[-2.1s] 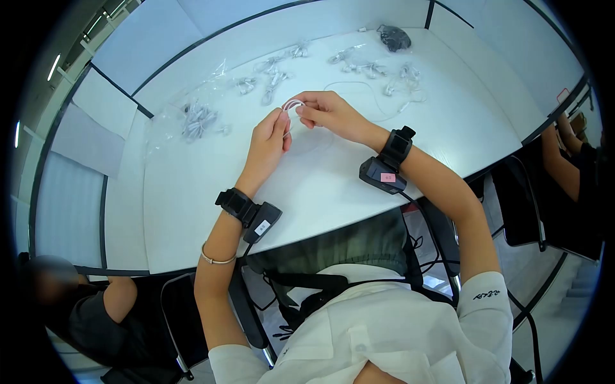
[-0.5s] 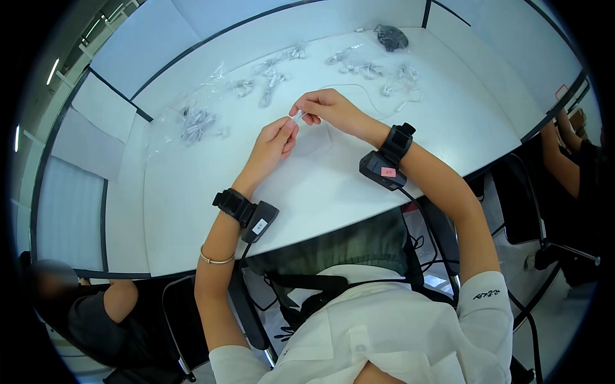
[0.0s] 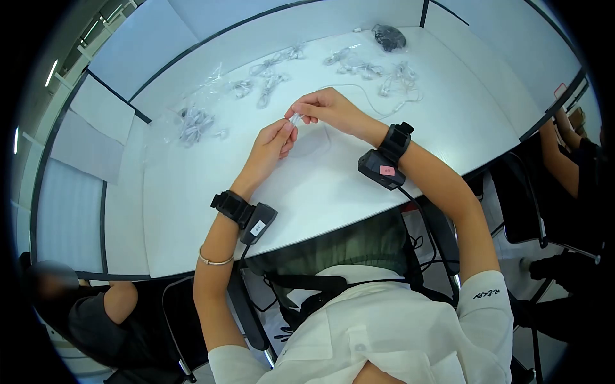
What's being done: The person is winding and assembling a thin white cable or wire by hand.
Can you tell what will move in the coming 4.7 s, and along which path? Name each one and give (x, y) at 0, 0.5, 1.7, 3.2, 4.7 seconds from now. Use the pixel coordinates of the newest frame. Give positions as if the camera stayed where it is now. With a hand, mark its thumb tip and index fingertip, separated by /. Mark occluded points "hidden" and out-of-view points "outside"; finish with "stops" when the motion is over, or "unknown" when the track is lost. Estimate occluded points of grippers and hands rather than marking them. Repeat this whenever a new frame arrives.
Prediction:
white earphone cable: (293, 118) (293, 117) (264, 128) (291, 120) (283, 111)
left hand: (291, 123)/(293, 140) (290, 122)/(291, 141) (255, 111)/(264, 124) (285, 117)/(292, 134) (274, 110)/(281, 130)
right hand: (298, 107)/(289, 116) (299, 104)/(288, 109) (289, 147)/(292, 150) (294, 124)/(296, 117) (293, 115)/(291, 118)

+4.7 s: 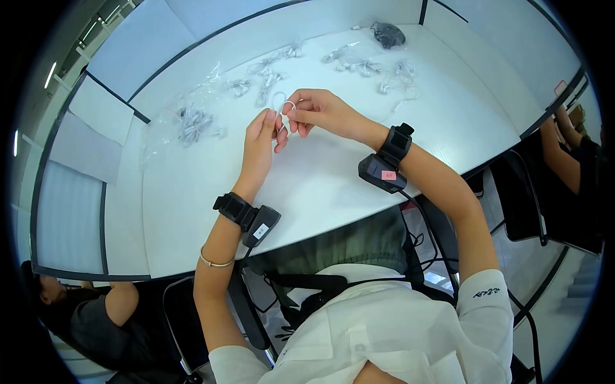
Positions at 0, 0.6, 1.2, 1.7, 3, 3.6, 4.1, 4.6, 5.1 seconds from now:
white earphone cable: (282, 109) (286, 112) (290, 116) (288, 115) (293, 116) (300, 121) (262, 114) (262, 125) (279, 123)
left hand: (272, 109)/(279, 129) (279, 112)/(282, 134) (284, 119)/(284, 137) (284, 114)/(286, 133) (287, 116)/(290, 135) (298, 122)/(301, 141) (256, 106)/(265, 119) (256, 111)/(266, 118) (273, 114)/(285, 132)
right hand: (291, 113)/(289, 117) (298, 109)/(298, 103) (303, 114)/(288, 107) (304, 110)/(291, 100) (303, 106)/(299, 108) (303, 99)/(308, 114) (287, 141)/(281, 130) (288, 138)/(288, 135) (291, 132)/(292, 129)

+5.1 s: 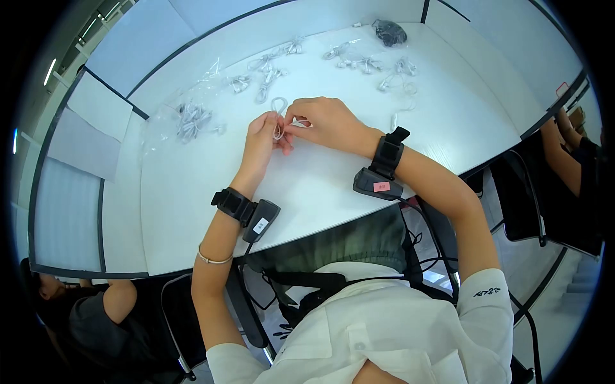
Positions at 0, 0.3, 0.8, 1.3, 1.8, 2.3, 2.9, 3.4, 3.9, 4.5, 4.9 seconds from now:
white earphone cable: (279, 119) (280, 117) (291, 115) (294, 115) (274, 105) (274, 105) (284, 112) (286, 113) (290, 113) stops
left hand: (273, 111)/(284, 128) (275, 111)/(286, 127) (288, 114)/(295, 132) (292, 117)/(295, 136) (270, 108)/(276, 125) (269, 106)/(278, 119) (277, 109)/(288, 124) (281, 109)/(285, 127) (290, 112)/(293, 132) (292, 117)/(295, 136) (289, 115)/(291, 136)
right hand: (290, 129)/(292, 125) (290, 130)/(294, 124) (294, 112)/(296, 104) (294, 108)/(295, 105) (301, 98)/(303, 96) (285, 113)/(284, 119) (290, 101)/(292, 105) (297, 106)/(303, 102) (302, 106)/(306, 102) (303, 102)/(305, 111) (308, 99)/(311, 113)

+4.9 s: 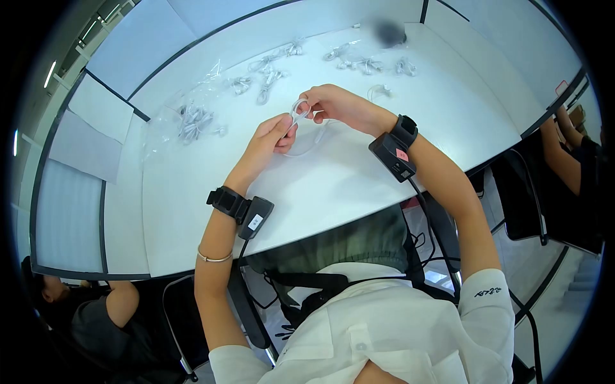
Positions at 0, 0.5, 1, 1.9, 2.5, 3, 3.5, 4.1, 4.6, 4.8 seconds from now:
left hand: (289, 116)/(291, 137) (298, 117)/(305, 137) (287, 115)/(304, 112) (292, 122)/(282, 117) (279, 117)/(278, 133) (277, 109)/(282, 131) (286, 112)/(298, 129) (297, 126)/(293, 119) (303, 129)/(305, 128) (299, 123)/(305, 133)
right hand: (308, 99)/(312, 113) (294, 102)/(317, 113) (295, 90)/(307, 107) (290, 102)/(307, 115) (293, 94)/(315, 108) (297, 82)/(318, 96) (299, 88)/(317, 101) (299, 93)/(321, 102) (291, 107)/(309, 117) (292, 104)/(312, 115)

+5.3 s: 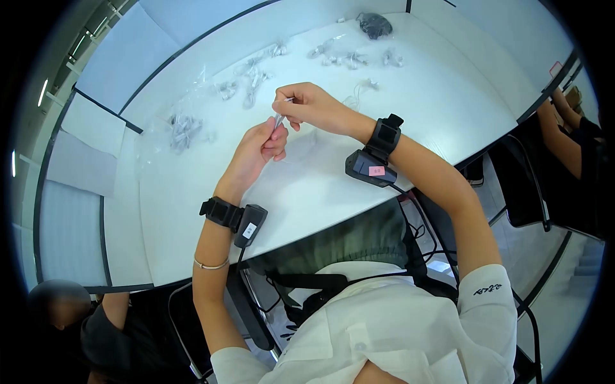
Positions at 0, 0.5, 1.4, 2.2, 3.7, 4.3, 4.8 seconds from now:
white earphone cable: (279, 118) (279, 121) (246, 111) (252, 126) (270, 116) (251, 109) (254, 109)
left hand: (270, 114)/(272, 139) (274, 116)/(273, 139) (239, 109)/(244, 125) (246, 115)/(258, 127) (265, 116)/(273, 134) (247, 109)/(253, 129) (243, 107)/(254, 127)
right hand: (275, 106)/(290, 116) (277, 109)/(281, 111) (277, 119)/(278, 122) (275, 141)/(275, 136) (283, 103)/(277, 94) (287, 100)/(290, 92) (269, 117)/(270, 120)

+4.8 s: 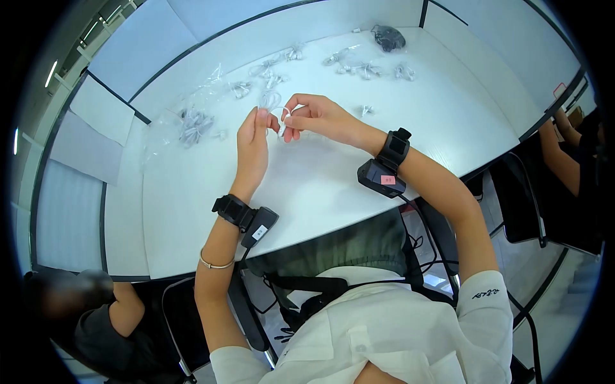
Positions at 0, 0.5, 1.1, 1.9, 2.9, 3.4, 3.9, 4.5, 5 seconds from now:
white earphone cable: (273, 109) (278, 112) (283, 113) (288, 112) (271, 111) (266, 104) (277, 104) (278, 114) (268, 119)
left hand: (262, 107)/(270, 127) (271, 109)/(278, 129) (278, 111)/(285, 131) (282, 115)/(284, 137) (267, 110)/(274, 125) (264, 104)/(273, 122) (276, 108)/(286, 122) (277, 112)/(287, 118) (276, 112)/(274, 116)
right hand: (288, 119)/(287, 122) (289, 111)/(292, 112) (292, 110)/(296, 111) (298, 104)/(296, 102) (292, 104)/(286, 115) (275, 127)/(267, 130) (280, 129)/(281, 143) (283, 131)/(292, 146) (288, 138)/(295, 144)

